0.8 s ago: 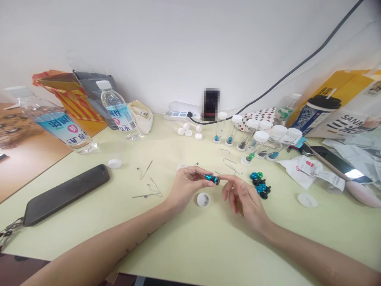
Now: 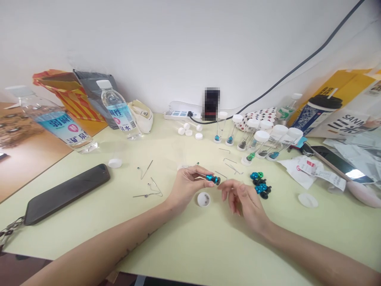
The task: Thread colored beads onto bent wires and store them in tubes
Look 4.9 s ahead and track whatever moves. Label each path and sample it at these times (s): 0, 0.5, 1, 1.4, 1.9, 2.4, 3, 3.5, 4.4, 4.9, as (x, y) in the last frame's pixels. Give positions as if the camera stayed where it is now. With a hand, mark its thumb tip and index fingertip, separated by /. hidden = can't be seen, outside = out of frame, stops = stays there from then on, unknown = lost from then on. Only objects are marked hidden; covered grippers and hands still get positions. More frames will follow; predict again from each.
blue bead assembly on a bent wire: (213, 179) (213, 179) (213, 179) (217, 185) (219, 190) (219, 186) (213, 178) (217, 185) (219, 169) (221, 167)
clear plastic tube with white base: (182, 158) (182, 158) (182, 158) (182, 158) (182, 158) (182, 158) (182, 158) (182, 158) (182, 158) (190, 164)
left hand: (216, 186)/(212, 177) (216, 185)/(212, 177) (216, 185)/(212, 178) (219, 191)/(218, 183) (222, 195)/(224, 188) (221, 192)/(223, 184) (214, 178)/(222, 180) (218, 188)/(225, 189) (183, 154)/(173, 139) (195, 167)/(205, 157)
right hand: (238, 182)/(218, 187) (237, 183)/(216, 189) (237, 183)/(216, 188) (223, 189)/(219, 194) (226, 188)/(221, 202) (224, 188)/(219, 198) (232, 178)/(223, 178) (236, 184)/(232, 181) (238, 175)/(232, 181) (242, 173)/(233, 173)

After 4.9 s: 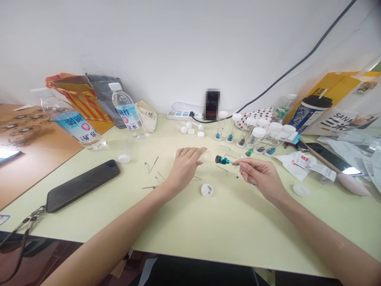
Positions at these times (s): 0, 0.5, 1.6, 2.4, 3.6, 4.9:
blue bead assembly on a bent wire: (222, 160) (214, 169) (214, 171) (195, 156) hidden (191, 166)
clear plastic tube with white base: (193, 159) (192, 166) (194, 167) (197, 153) (198, 161) (198, 159)
short bent metal wire: (222, 168) (222, 168) (222, 168) (222, 168) (221, 170) (203, 150)
left hand: (198, 161)/(207, 152) (210, 172)/(214, 160) (212, 176)/(217, 167) (208, 160)/(199, 133) (201, 159)/(191, 151) (209, 165)/(205, 155)
right hand: (241, 164)/(233, 165) (232, 175)/(221, 171) (238, 167)/(230, 171) (239, 168)/(232, 164) (234, 171)/(228, 176) (208, 148)/(207, 157)

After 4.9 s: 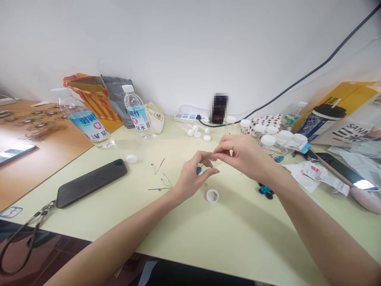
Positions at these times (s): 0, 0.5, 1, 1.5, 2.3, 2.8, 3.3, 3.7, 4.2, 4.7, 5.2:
blue bead assembly on a bent wire: (199, 170) (198, 168) hidden hidden hidden hidden hidden hidden (239, 144) (244, 148) (246, 147)
clear plastic tube with white base: (205, 164) (204, 164) (201, 162) (201, 159) (203, 163) (206, 167) (206, 166) (206, 167) (242, 136) (248, 139) (250, 140)
white tube cap: (312, 203) (312, 203) hidden hidden (213, 151) (206, 152) (207, 154) (209, 151) (246, 123) (252, 124) (257, 126)
left hand: (218, 170)/(213, 160) (216, 169)/(212, 158) (208, 160)/(202, 151) (208, 161)/(203, 163) (213, 164)/(207, 154) (212, 163)/(211, 162) (214, 165)/(211, 164) (214, 165)/(211, 162) (205, 155)/(206, 152) (181, 134)/(186, 128) (180, 140)/(188, 136)
right hand: (218, 154)/(216, 163) (214, 157)/(215, 166) (235, 137)/(233, 142) (304, 197)/(311, 189) (220, 153)/(211, 148) (217, 155)/(204, 159) (217, 156)/(205, 162) (213, 156)/(200, 151) (251, 130)/(244, 127) (253, 131)/(252, 128) (254, 127)/(254, 122)

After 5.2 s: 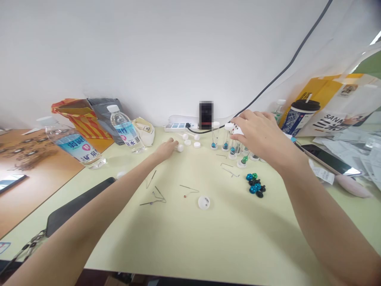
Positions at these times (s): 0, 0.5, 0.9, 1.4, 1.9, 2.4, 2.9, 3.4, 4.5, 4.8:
clear plastic tube with white base: (180, 142) (174, 159) (192, 173) (189, 163) (191, 160) stops
blue metallic bead: hidden hidden hidden hidden (244, 189) (219, 196) stops
bent wire with small green bead: (151, 180) (151, 180) (151, 180) (151, 180) (151, 180) (151, 180) (151, 179) (152, 179) (204, 190) (215, 189)
bent wire with small red bead: (189, 189) (189, 189) (189, 189) (189, 189) (189, 189) (189, 193) (182, 182) stops
thin bent metal wire: (227, 164) (227, 164) (227, 164) (227, 164) (227, 164) (227, 164) (227, 164) (224, 175) (220, 187) (223, 181)
left hand: (171, 150)/(179, 146) (177, 157)/(179, 152) (190, 165)/(189, 159) (192, 166)/(190, 160) (178, 159)/(174, 152) (188, 186)/(189, 192) (178, 177)/(178, 180) (153, 176)/(149, 178) (197, 187)/(199, 191) (205, 185)/(211, 190)
right hand: (232, 132)/(233, 127) (226, 143)/(224, 136) (236, 171)/(229, 166) (250, 171)/(250, 176) (249, 184)/(254, 190) (222, 195)/(223, 195) (233, 175)/(232, 174) (233, 178)/(232, 181) (225, 187)/(226, 191) (231, 186)/(229, 189)

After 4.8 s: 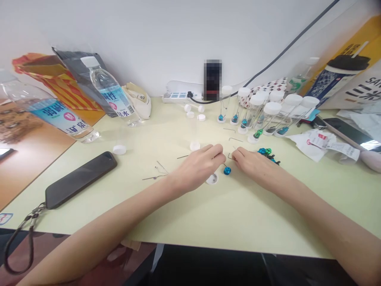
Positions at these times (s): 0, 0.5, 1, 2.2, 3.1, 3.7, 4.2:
bent wire with small green bead: (224, 164) hidden hidden (220, 158) stops
thin bent metal wire: (230, 156) (236, 140) (253, 132) (242, 163) (223, 187) (220, 186) (220, 186)
left hand: (213, 160)/(219, 165) (214, 161)/(222, 168) (218, 160)/(218, 169) (210, 191)/(207, 173) (217, 199)/(213, 187) stops
right hand: (240, 161)/(237, 164) (250, 146)/(241, 144) (264, 136)/(251, 134) (255, 159)/(251, 163) (231, 184)/(230, 189) (232, 185)/(227, 185) (232, 186)/(226, 187)

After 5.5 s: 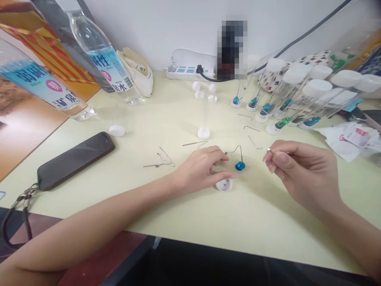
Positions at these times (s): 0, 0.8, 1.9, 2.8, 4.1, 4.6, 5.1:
blue metallic bead: (240, 166) (233, 157) (229, 159) (228, 165) (226, 153) (229, 156) (228, 157)
bent wire with small green bead: (237, 149) (227, 130) (217, 133) (250, 138) (240, 129) (250, 127) (248, 128)
thin bent metal wire: (277, 151) (256, 151) (242, 163) (240, 163) (240, 155) (241, 159) (241, 158)
left hand: (237, 180)/(230, 165) (240, 163)/(237, 158) (235, 167)/(232, 161) (243, 179)/(232, 170) (234, 156)/(237, 152) (234, 157)/(236, 154) (237, 170)/(236, 154)
right hand: (271, 158)/(266, 161) (268, 161)/(264, 166) (255, 171)/(250, 172) (251, 168)/(245, 170) (253, 162)/(250, 167) (253, 165)/(246, 168) (253, 165)/(245, 168)

